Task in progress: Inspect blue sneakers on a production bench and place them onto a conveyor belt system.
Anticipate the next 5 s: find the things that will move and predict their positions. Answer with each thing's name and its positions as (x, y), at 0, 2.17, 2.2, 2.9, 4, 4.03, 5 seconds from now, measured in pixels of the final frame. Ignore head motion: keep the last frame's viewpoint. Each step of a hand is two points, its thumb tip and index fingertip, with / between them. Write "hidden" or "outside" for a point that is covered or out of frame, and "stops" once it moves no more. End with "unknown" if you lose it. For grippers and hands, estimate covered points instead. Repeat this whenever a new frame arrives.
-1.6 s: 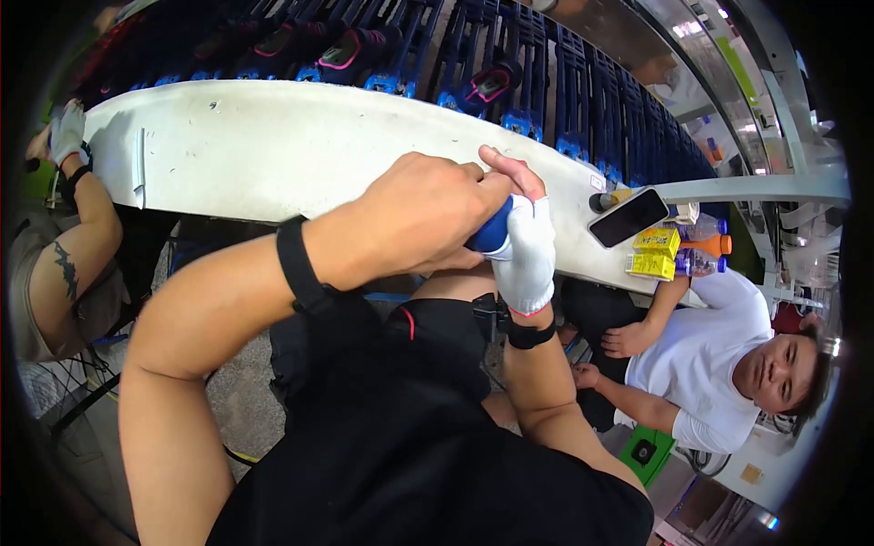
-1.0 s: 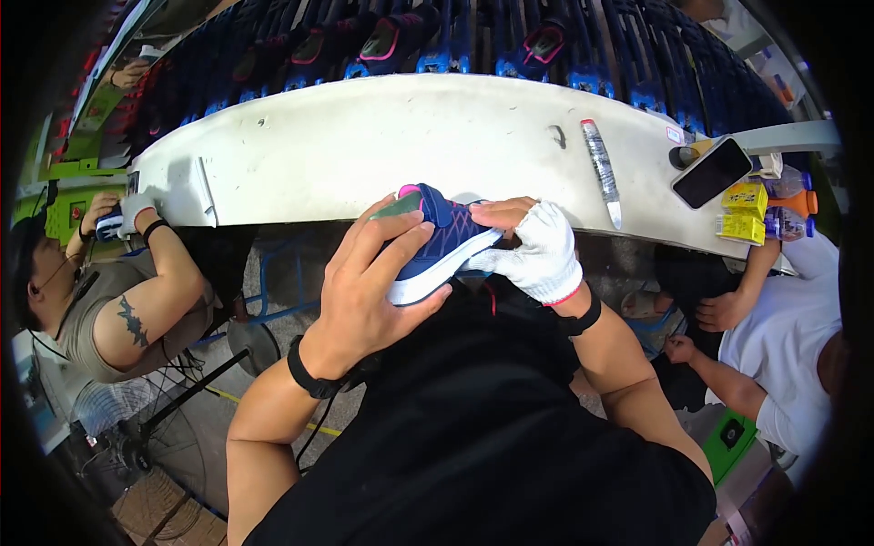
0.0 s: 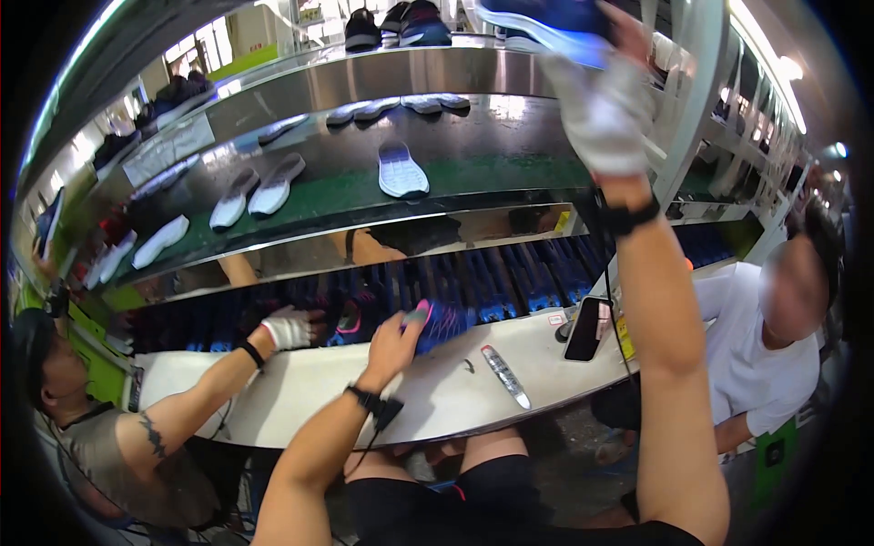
blue sneaker upper with pink laces: (437, 325) (440, 410) (439, 410) (420, 428) (471, 425) (472, 424) (392, 394)
white and blue shoe sole: (402, 171) (445, 437) (443, 437) (416, 454) (485, 451) (486, 449) (431, 389)
left hand: (418, 319)/(411, 322) (434, 441)/(412, 435) (429, 441)/(408, 431) (422, 456)/(401, 418) (466, 456)/(455, 441) (459, 453)/(451, 438) (400, 416)/(379, 379)
right hand: (542, 53)/(596, 4) (448, 441)/(477, 432) (444, 441)/(474, 433) (442, 450)/(459, 438) (483, 464)/(492, 431) (486, 461)/(496, 428) (427, 357)/(420, 349)

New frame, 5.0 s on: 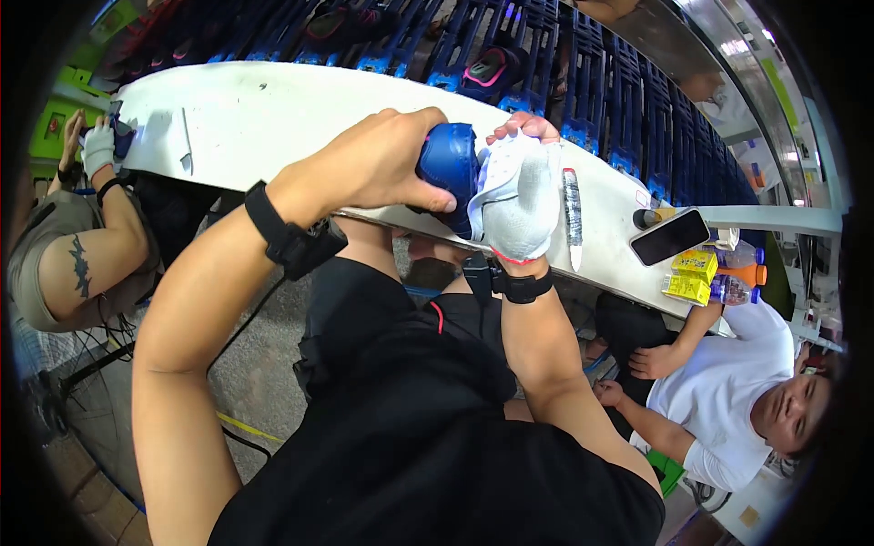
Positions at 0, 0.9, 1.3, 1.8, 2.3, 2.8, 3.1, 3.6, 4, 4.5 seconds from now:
blue sneaker upper with pink laces: (448, 167) (468, 231) (428, 240) (531, 251) hidden hidden hidden hidden hidden hidden
blue sneaker upper with pink laces: (489, 71) (489, 71) (489, 71) (508, 85) (502, 96) (426, 170) (496, 217) (482, 212) (487, 219) (474, 216)
white and blue shoe sole: (483, 184) (469, 264) (434, 278) (516, 285) hidden hidden hidden hidden hidden hidden
white and blue shoe sole: hidden hidden hidden outside outside outside outside (529, 280) (487, 269) (467, 253)
left hand: (445, 203)/(437, 138) (443, 318)/(496, 207) (424, 298)/(441, 238) (512, 111)/(499, 75) (465, 85)/(470, 92) (449, 179)/(462, 145) (492, 239)/(519, 208) (461, 248)/(451, 227) (473, 273)/(443, 249) (449, 258)/(413, 247)
right hand: (536, 145)/(527, 129) (470, 274)/(497, 214) (451, 280)/(469, 238) (508, 312)/(574, 243) unknown

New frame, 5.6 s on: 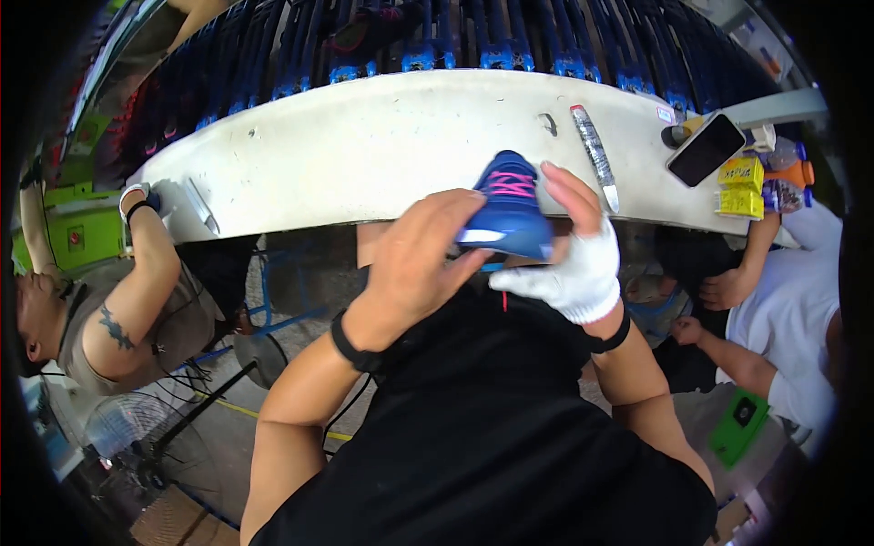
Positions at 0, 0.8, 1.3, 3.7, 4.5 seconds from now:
blue sneaker upper with pink laces: (507, 202) (525, 214) (455, 193) hidden hidden
blue sneaker upper with pink laces: (371, 30) (371, 30) (371, 30) (451, 39) (447, 158)
white and blue shoe sole: (500, 246) (509, 256) (495, 190) hidden hidden
left hand: (478, 251)/(481, 200) (486, 249)/(484, 213) (459, 235)/(452, 152) (423, 34)/(407, 44) (476, 148)/(481, 105)
right hand: (497, 266)/(541, 188) (525, 279)/(554, 237) (465, 243)/(468, 111) unknown

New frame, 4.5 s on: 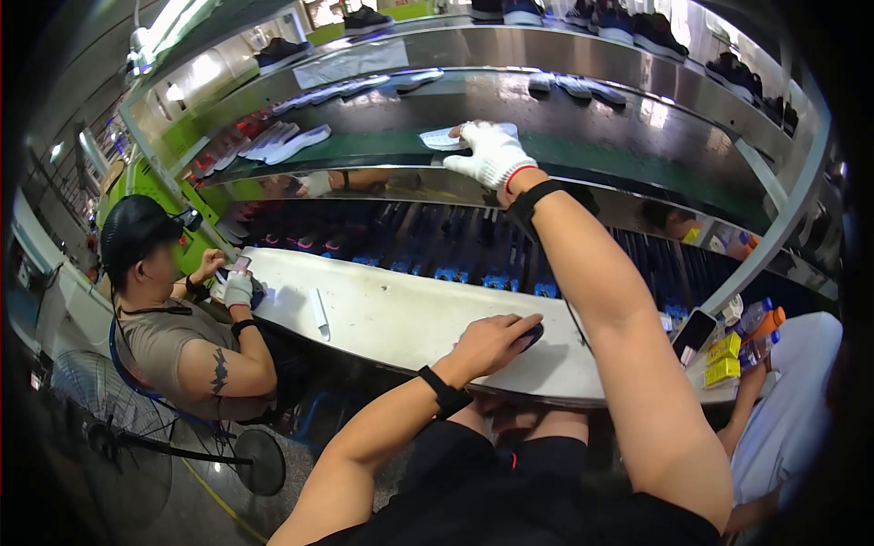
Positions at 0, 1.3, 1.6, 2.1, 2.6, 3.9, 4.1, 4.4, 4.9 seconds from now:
blue sneaker upper with pink laces: (519, 336) (533, 366) (530, 360) (510, 372) (495, 377) (541, 371) (510, 369) (525, 341) (539, 329)
white and blue shoe sole: (462, 136) (534, 393) (527, 391) (500, 396) (493, 395) (539, 386) (529, 367) (545, 328) (551, 318)
left hand: (528, 343)/(536, 316) (524, 407)/(503, 398) (516, 401)/(495, 394) (504, 420)/(512, 353) (484, 410)/(477, 365) (499, 391)/(517, 366) (503, 398)/(512, 352) (527, 369)/(532, 326) (534, 359)/(527, 317)
right hand: (449, 160)/(457, 139) (529, 414)/(551, 402) (523, 410)/(546, 400) (490, 413)/(512, 400) (505, 407)/(523, 395) (587, 385)/(589, 372) (565, 355)/(559, 345) (529, 355)/(539, 307) (562, 322)/(559, 304)

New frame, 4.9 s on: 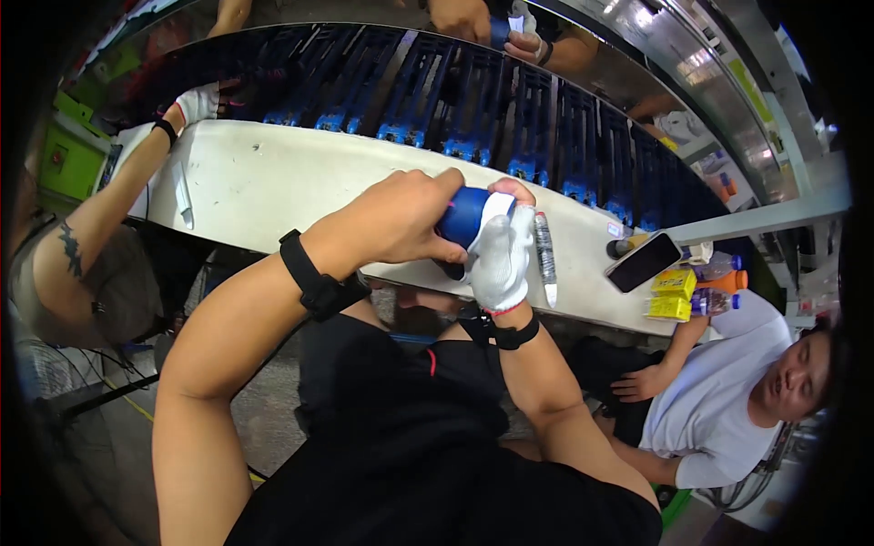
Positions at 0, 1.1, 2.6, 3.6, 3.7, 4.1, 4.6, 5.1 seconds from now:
blue sneaker upper with pink laces: (464, 218) (439, 276) hidden hidden hidden hidden hidden hidden
blue sneaker upper with pink laces: hidden hidden hidden hidden hidden (299, 83) (421, 231) (407, 218)
white and blue shoe sole: (494, 221) (441, 314) (794, 128) hidden hidden hidden hidden hidden
left hand: (453, 257)/(448, 197) (428, 339)/(459, 260) (401, 242)/(399, 188) (295, 100)/(283, 70) (303, 87)/(289, 53) (310, 110)/(308, 82) (414, 224)/(437, 222) (346, 217)/(335, 185)
right hand: (502, 217)/(497, 186) (448, 307)/(473, 286) (776, 129)/(839, 218) (598, 11)/(606, 29) (603, 7)/(613, 28) (616, 14)/(624, 32) (602, 27)/(623, 37) outside

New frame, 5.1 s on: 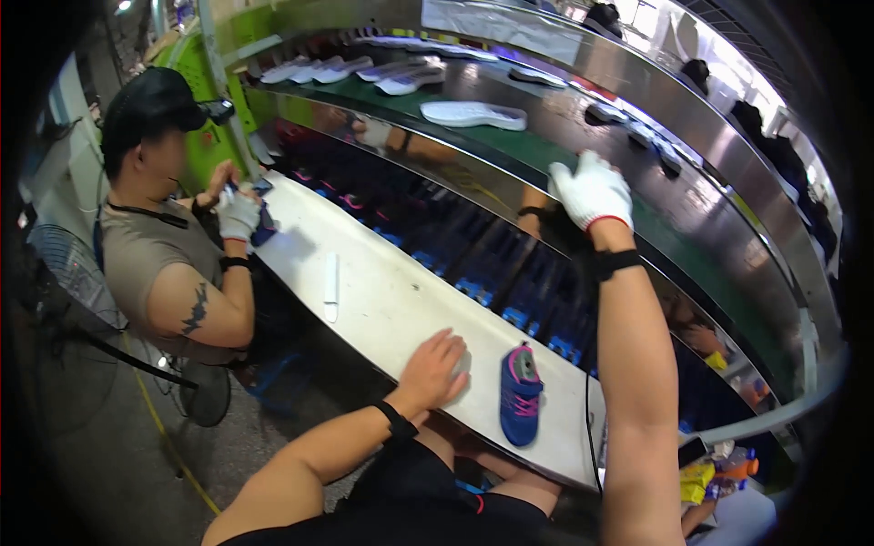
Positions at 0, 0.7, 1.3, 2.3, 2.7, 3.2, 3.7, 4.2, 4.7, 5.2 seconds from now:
blue sneaker upper with pink laces: (519, 396) (519, 396) (544, 383) (571, 454) (569, 452) (562, 451) (522, 440) (577, 468) stops
white and blue shoe sole: (472, 116) (526, 153) (598, 470) (549, 482) (547, 479) (537, 472) (499, 455) (548, 486) (560, 493) (554, 488)
left hand: (462, 373)/(465, 346) (443, 367)/(451, 358) (512, 405)/(537, 403) (538, 478)/(528, 470) (537, 485)/(525, 468) (515, 483)/(522, 443) (485, 464)/(501, 416) (524, 489)/(559, 462) (538, 495)/(539, 477) (500, 450)/(528, 435)
right hand: (560, 166)/(585, 157) (497, 187)/(517, 160) (583, 469)/(596, 467) (539, 497)/(558, 483) (530, 492)/(559, 486) (517, 482)/(543, 487) (499, 471)/(519, 466) (518, 511)/(577, 475) (539, 502)/(578, 479) (608, 497)/(609, 484)

